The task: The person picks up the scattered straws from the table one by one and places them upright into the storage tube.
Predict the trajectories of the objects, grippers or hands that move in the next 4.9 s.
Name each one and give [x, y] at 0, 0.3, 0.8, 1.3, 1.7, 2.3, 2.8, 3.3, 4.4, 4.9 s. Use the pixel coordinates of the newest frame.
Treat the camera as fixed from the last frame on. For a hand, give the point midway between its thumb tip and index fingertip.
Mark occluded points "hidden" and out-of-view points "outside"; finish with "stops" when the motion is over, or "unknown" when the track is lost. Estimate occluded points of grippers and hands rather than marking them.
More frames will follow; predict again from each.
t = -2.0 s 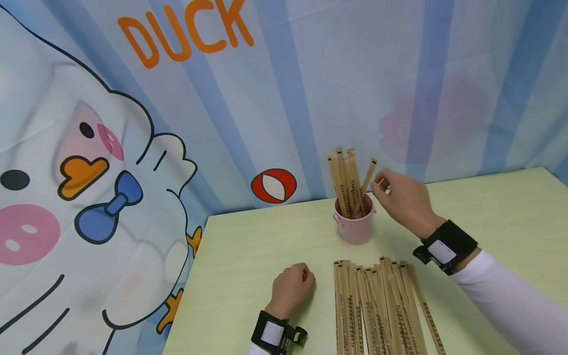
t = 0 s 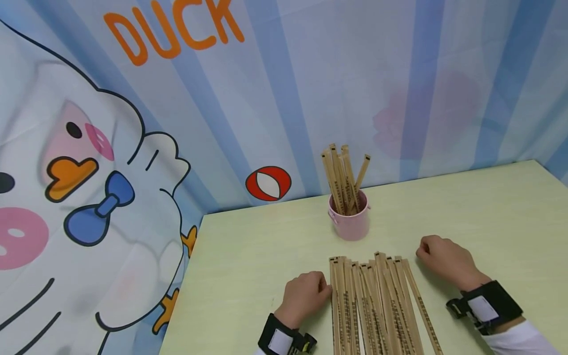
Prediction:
paper-wrapped straw: [334, 308] [334, 308] [334, 307] [330, 308] [317, 295] [310, 202] [316, 166] [330, 181] stops
left hand: [322, 281] [324, 284] [324, 285] [320, 284] [307, 268] [301, 190] [308, 162] [325, 181] [311, 229] [310, 264]

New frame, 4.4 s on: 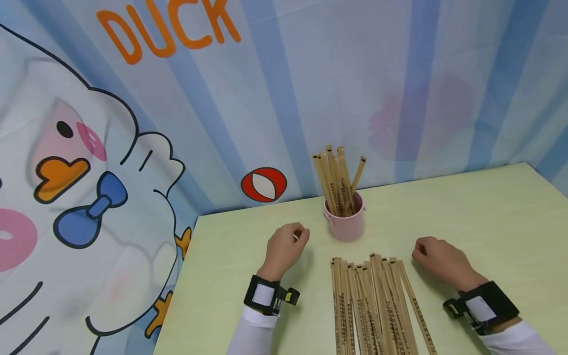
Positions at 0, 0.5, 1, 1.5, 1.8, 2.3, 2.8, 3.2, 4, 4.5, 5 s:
paper-wrapped straw: [418, 310] [418, 310] [418, 310] [418, 310] [418, 309] [426, 306] [426, 294] [412, 242] [357, 164] [345, 176] [343, 184]
left hand: [307, 230] [305, 266] stops
right hand: [408, 250] [409, 250] [407, 255] [403, 281] [403, 279] [406, 276] [406, 256] [400, 214] [354, 154] [339, 172] [341, 188]

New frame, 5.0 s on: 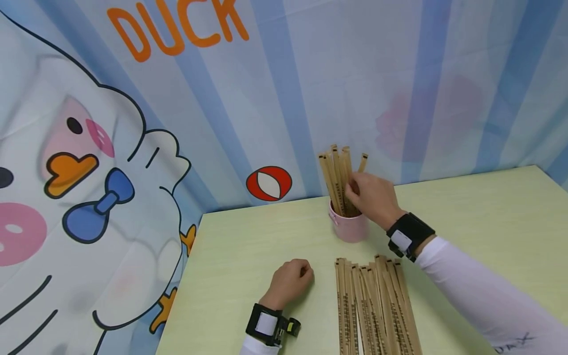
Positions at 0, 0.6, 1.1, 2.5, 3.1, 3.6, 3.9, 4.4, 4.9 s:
paper-wrapped straw: [339, 310] [339, 310] [339, 310] [339, 310] [339, 310] [341, 309] [339, 308] [330, 285] [302, 190]
left hand: [307, 268] [307, 268] [307, 268] [320, 278] [331, 285] [330, 286] [328, 282] [321, 254] [295, 182]
right hand: [346, 189] [350, 195] [385, 214] [417, 248] stops

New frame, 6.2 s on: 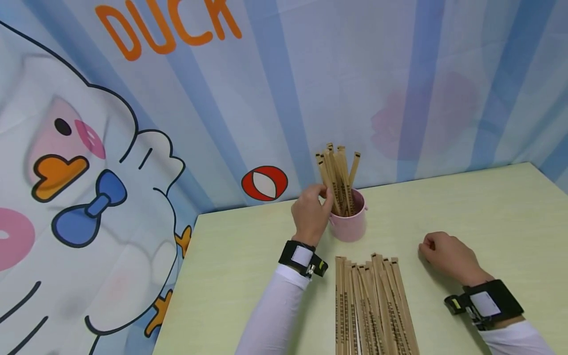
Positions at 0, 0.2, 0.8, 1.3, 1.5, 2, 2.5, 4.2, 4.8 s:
paper-wrapped straw: hidden hidden hidden [401, 306] [401, 306] [401, 306] [401, 306] [410, 300] [394, 196]
left hand: [325, 190] [326, 192] [310, 210] [299, 247] [299, 257] [302, 264] stops
right hand: [414, 245] [415, 245] [415, 245] [415, 245] [414, 245] [412, 247] [395, 268] [394, 251] [389, 168]

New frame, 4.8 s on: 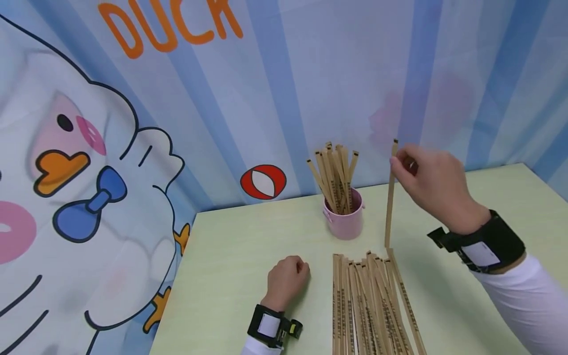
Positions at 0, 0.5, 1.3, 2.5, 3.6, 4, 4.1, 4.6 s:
paper-wrapped straw: [390, 194] [364, 161] [351, 182] stops
left hand: [303, 263] [302, 263] [301, 263] [301, 264] [302, 264] [311, 270] [316, 274] [330, 287]
right hand: [386, 167] [362, 142] [344, 171] [371, 196] [412, 249] stops

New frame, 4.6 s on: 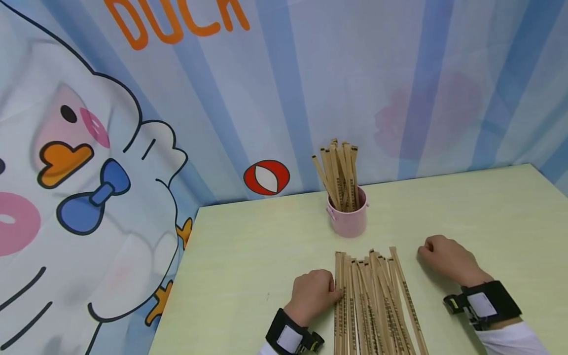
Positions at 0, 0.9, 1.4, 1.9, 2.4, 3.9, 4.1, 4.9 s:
paper-wrapped straw: [336, 304] [337, 303] [336, 303] [327, 280] [324, 267] [326, 182] stops
left hand: [332, 285] [334, 283] [336, 276] [327, 263] [325, 250] [329, 185] [329, 193] [323, 199]

